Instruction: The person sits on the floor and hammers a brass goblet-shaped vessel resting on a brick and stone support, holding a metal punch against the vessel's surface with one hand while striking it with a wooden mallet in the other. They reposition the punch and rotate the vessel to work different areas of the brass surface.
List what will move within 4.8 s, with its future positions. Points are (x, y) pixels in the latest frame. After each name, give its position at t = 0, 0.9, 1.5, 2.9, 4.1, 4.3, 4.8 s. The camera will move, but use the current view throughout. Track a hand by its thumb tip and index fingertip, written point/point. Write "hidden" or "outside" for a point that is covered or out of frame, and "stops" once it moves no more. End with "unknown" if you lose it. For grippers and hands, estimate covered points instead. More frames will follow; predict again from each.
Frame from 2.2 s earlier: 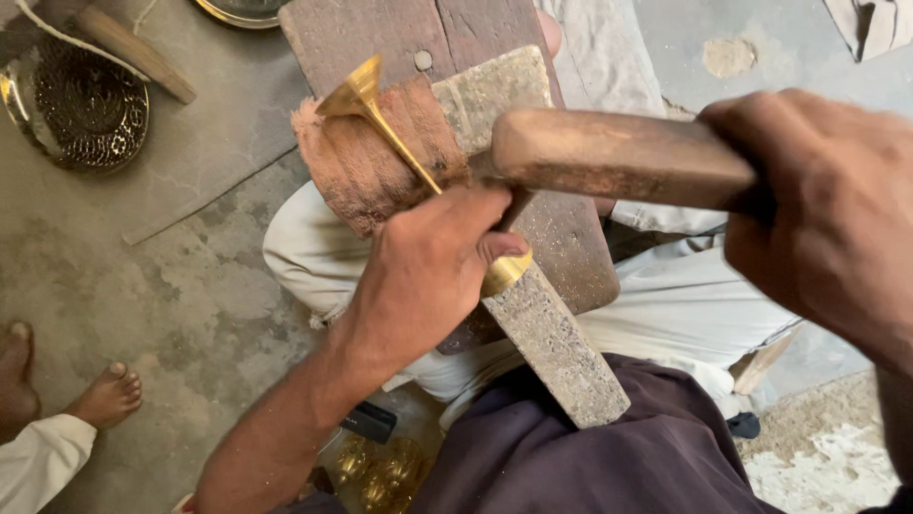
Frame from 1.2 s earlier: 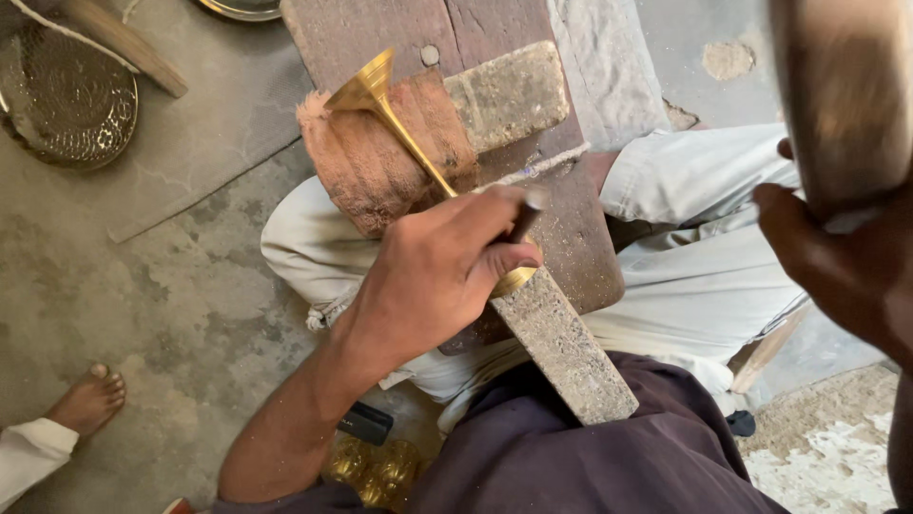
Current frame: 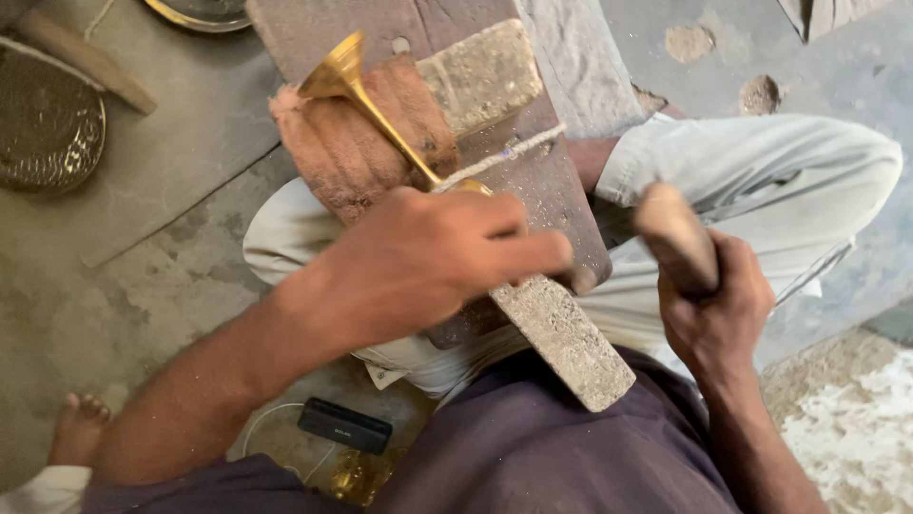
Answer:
wooden mallet stick: (685, 250) outside (354, 232) outside (802, 61) (679, 94) (487, 96)
metal punch: (564, 276) (446, 255) (469, 244) (542, 182) (493, 209) (524, 224) (442, 230)
left hand: (519, 249)/(543, 247) (482, 242)/(449, 245) (488, 232)/(471, 225) (535, 211)/(547, 143) (512, 226)/(500, 187) (528, 234)/(530, 206) (472, 232)/(440, 215)
right hand: (670, 252)/(703, 240) (665, 48)/outside (453, 118)/(348, 109) (773, 82)/(799, 6) (722, 98)/(731, 68) (694, 82)/(697, 60) (576, 24)/(565, 23)

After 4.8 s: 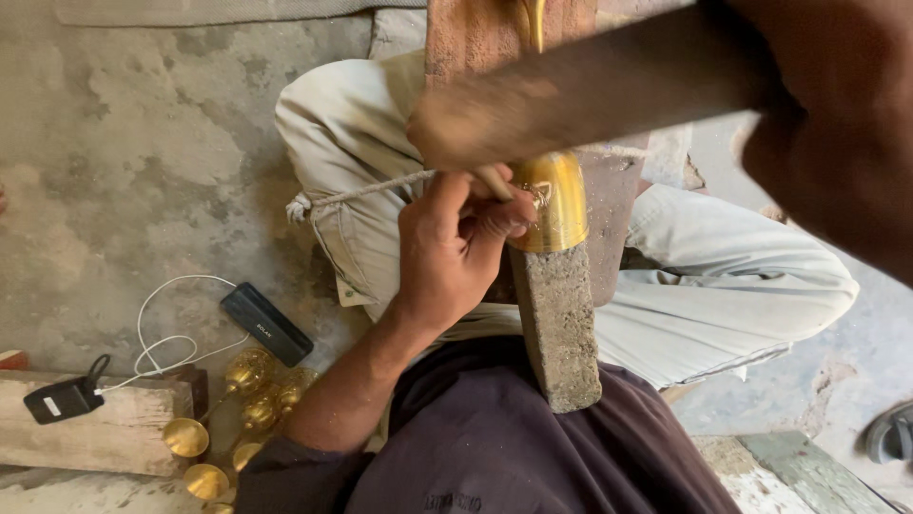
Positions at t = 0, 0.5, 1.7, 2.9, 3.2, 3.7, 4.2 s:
wooden mallet stick: (613, 89) (393, 125) (845, 252) (740, 134) (743, 83) (757, 142) (862, 280)
metal punch: (499, 188) (465, 209) (599, 266) (464, 173) (513, 193) (563, 192) (633, 232)
left hand: (526, 205)/(505, 174) (498, 211)/(470, 202) (568, 227)/(620, 243) (508, 193)/(488, 184) (548, 211)/(529, 195) (580, 221)/(568, 190) (591, 213)/(642, 208)
right hand: (735, 70)/(726, 63) (550, 56)/(507, 15) (796, 246)/(824, 168) (818, 191)/(843, 102) (856, 187)/(866, 24) (895, 191)/(869, 84) (813, 275)/(851, 228)

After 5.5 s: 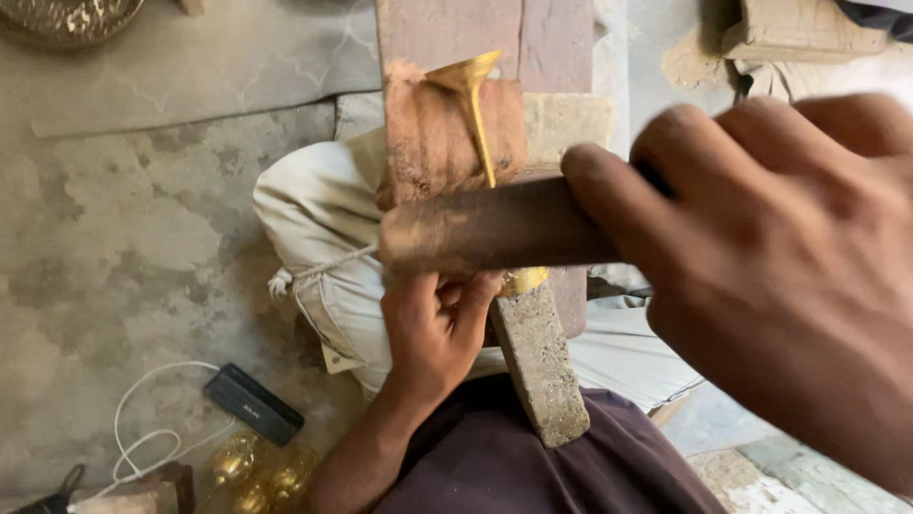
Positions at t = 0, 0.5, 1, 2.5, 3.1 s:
wooden mallet stick: (535, 224) (693, 316) (685, 290) (735, 186) (712, 148)
right hand: (654, 218)/(605, 152) (666, 318)/(692, 309) (661, 301)/(689, 291) (736, 243)/(776, 190) (767, 204)/(758, 127)

